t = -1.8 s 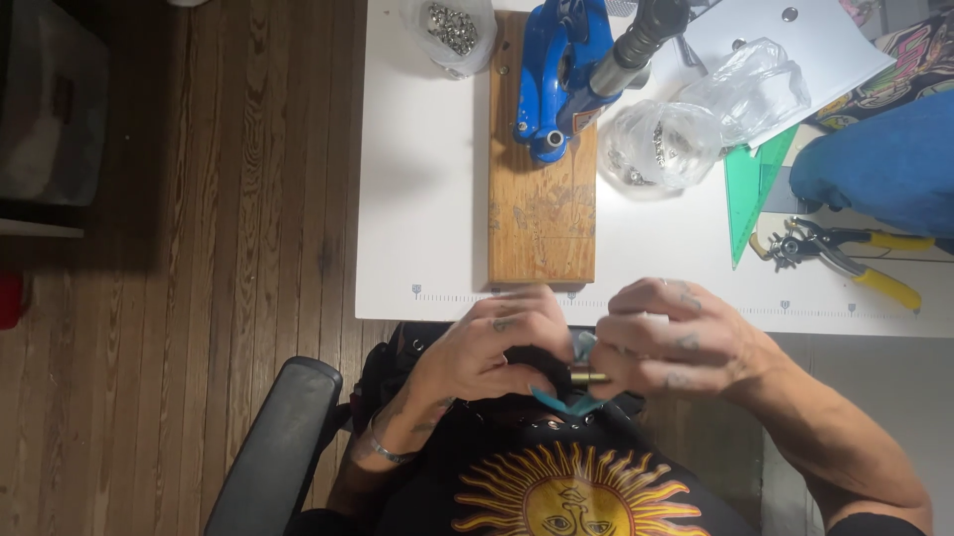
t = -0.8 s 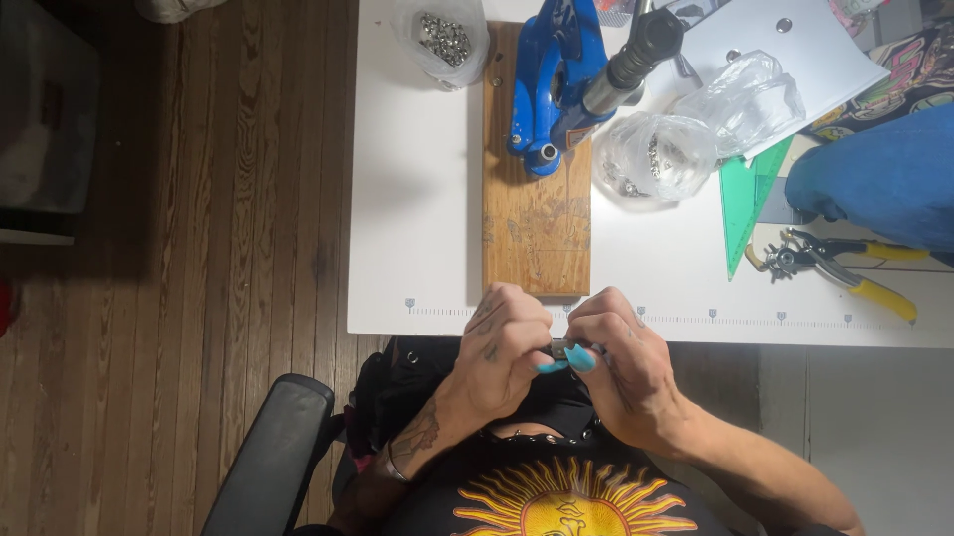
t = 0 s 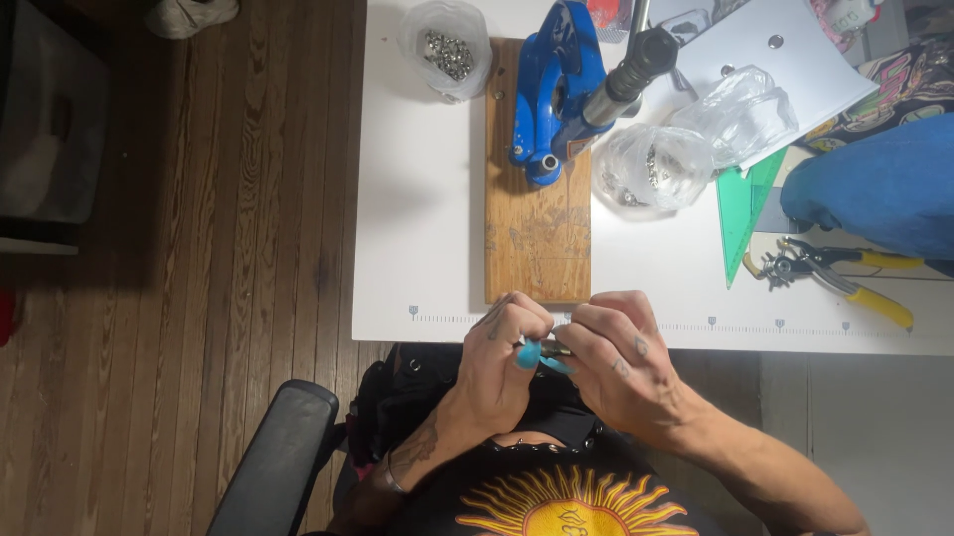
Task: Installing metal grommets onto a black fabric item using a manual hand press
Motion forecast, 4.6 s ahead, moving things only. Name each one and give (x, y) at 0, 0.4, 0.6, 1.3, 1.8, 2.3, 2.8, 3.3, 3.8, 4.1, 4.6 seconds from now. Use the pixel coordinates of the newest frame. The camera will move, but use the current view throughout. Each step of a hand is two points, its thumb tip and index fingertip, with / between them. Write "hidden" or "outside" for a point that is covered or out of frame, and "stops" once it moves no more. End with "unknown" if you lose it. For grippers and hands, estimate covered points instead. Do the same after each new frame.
black fabric garment with grommets: (540, 402) (544, 406) (553, 403) (557, 402) (556, 406) (562, 414) (552, 406) (552, 409) (556, 388) (557, 396) (549, 381)
small cylindrical metal press die: (555, 347) (553, 340) (561, 342) (573, 342) (565, 350) (580, 362) (574, 350) (576, 355) (597, 318) (593, 309) (585, 291)
left hand: (523, 344)/(541, 350) (563, 362)/(558, 324) (565, 361)/(566, 330) (568, 368)/(556, 333) (548, 365)/(552, 346) (555, 348)/(559, 356) (545, 356)/(565, 348) (543, 359)/(559, 352) (541, 366)/(539, 322) (593, 350)/(559, 322) (527, 297)/(529, 325)
right hand: (554, 352)/(554, 328) (587, 325)/(576, 335) (587, 327)/(587, 342) (591, 326)/(593, 348) (584, 342)/(579, 343) (580, 362)/(593, 337) (580, 356)/(593, 329) (586, 348)/(592, 336) (619, 317)/(587, 319) (624, 309)/(591, 307) (607, 289)/(579, 293)

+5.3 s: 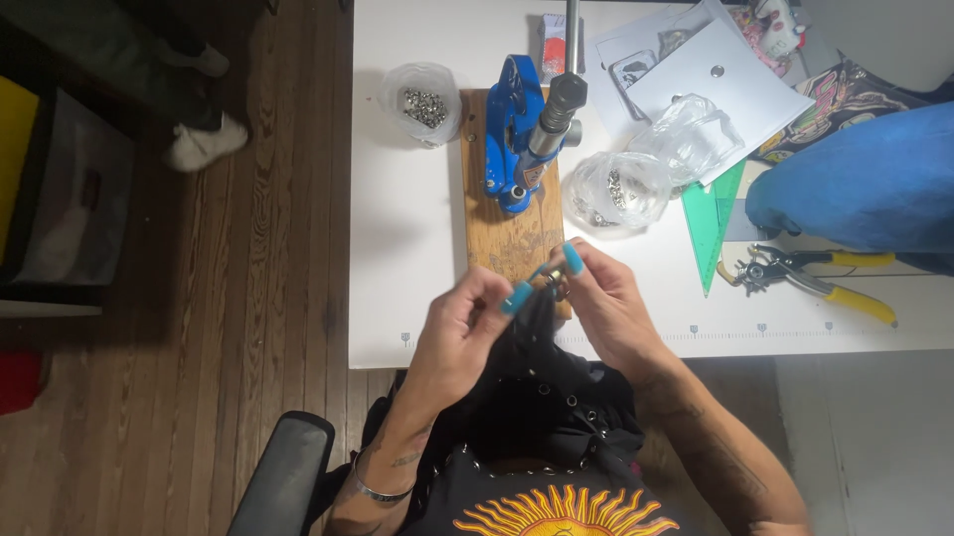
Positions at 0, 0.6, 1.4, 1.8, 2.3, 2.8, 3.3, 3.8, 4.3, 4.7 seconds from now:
black fabric garment with grommets: (529, 380) (542, 350) (539, 305) (535, 296) (532, 295) (526, 304) (540, 336) stops
small cylindrical metal press die: (553, 277) hidden hidden (539, 220) (539, 220) (544, 238) (549, 258) (552, 274) (575, 289) (571, 296)
left hand: (516, 301)/(517, 308) (507, 248)/(499, 260) (508, 210)/(495, 206) (458, 230)/(440, 230) (484, 241)/(468, 224) (517, 285)/(515, 272) (549, 277)/(520, 239) (563, 278)/(548, 262) (573, 296)/(561, 280) (557, 294)/(564, 297)
right hand: (569, 266)/(543, 277) (554, 283)/(550, 281) (547, 250)/(555, 254) (595, 215)/(593, 229) (576, 250)/(591, 251) (516, 230)/(544, 221) (562, 244)/(544, 243) (571, 268)/(557, 257) (588, 272)/(591, 314) (587, 300)/(577, 301)

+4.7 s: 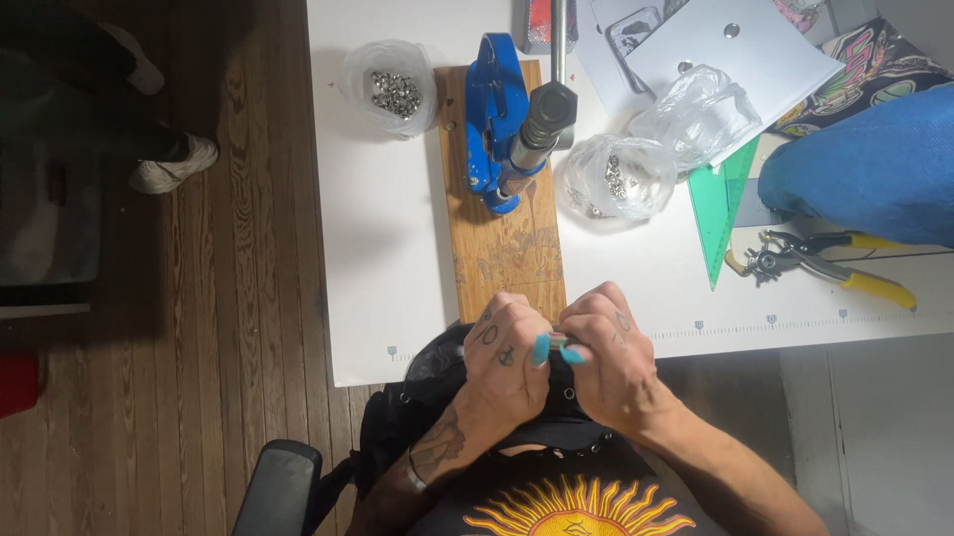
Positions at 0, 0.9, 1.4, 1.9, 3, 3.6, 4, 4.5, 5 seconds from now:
black fabric garment with grommets: (537, 402) (523, 365) (520, 392) (538, 390) (570, 338) (565, 345) (570, 344) (583, 341) (594, 335)
small cylindrical metal press die: (556, 341) (582, 248) (596, 273) hidden hidden hidden hidden hidden hidden
left hand: (538, 352)/(549, 341) (483, 267)/(488, 289) (483, 263)/(474, 296) (528, 265)/(515, 292) (570, 227)/(559, 257) (577, 274)/(565, 271) (584, 235)/(570, 267) (602, 236)/(589, 258) (593, 230)/(592, 258)
right hand: (574, 349)/(565, 338) (584, 262)/(601, 249) (559, 309)/(559, 305) (566, 287)/(564, 285) (584, 221)/(585, 250) (593, 231)/(589, 261) (597, 227)/(594, 256) (601, 225)/(601, 259) (601, 238)/(593, 257)

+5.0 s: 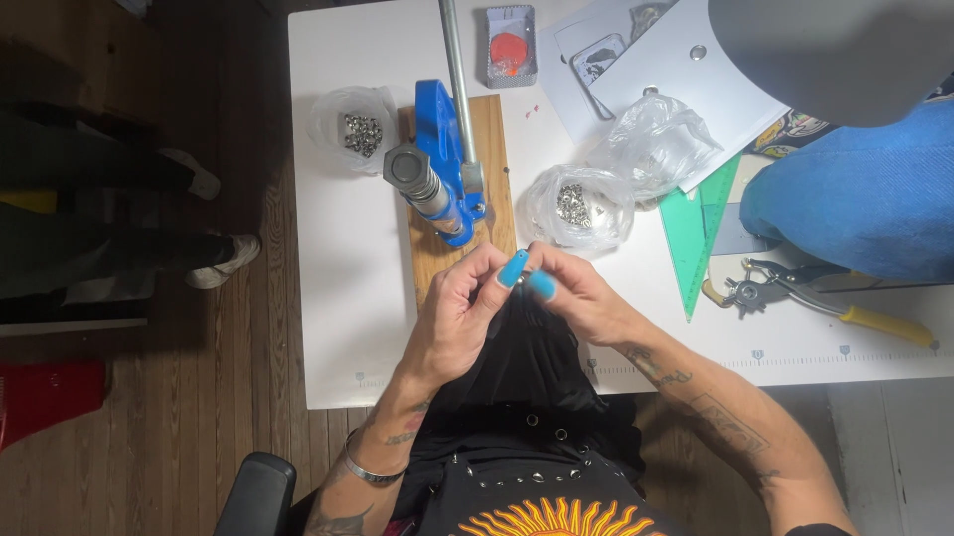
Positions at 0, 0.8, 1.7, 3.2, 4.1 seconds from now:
left hand: (509, 271)/(516, 297) (510, 276)/(515, 304) (530, 310)/(531, 299) (503, 282)/(519, 265) (450, 338)/(446, 318)
right hand: (528, 277)/(527, 294) (536, 273)/(538, 301) (532, 272)/(537, 300) (539, 257)/(550, 289) (556, 254)/(560, 245)

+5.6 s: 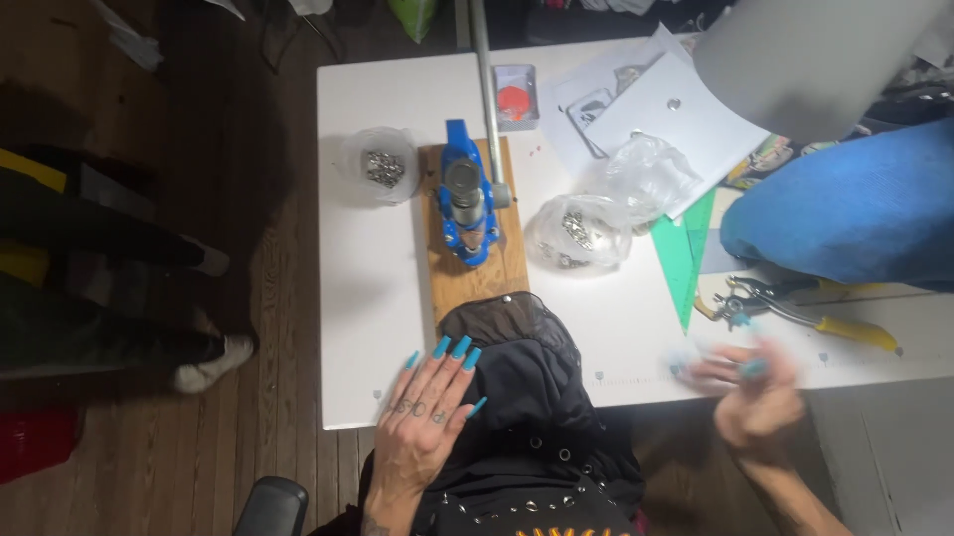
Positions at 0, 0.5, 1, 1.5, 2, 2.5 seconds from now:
left hand: (471, 405)/(469, 369) (455, 402)/(456, 369) (448, 402)/(449, 370) (445, 406)/(449, 375) stops
right hand: (758, 362)/(731, 342) (500, 272)/(501, 226) (441, 251)/(432, 220) (445, 252)/(438, 229) (431, 254)/(427, 238) (451, 261)/(440, 237)

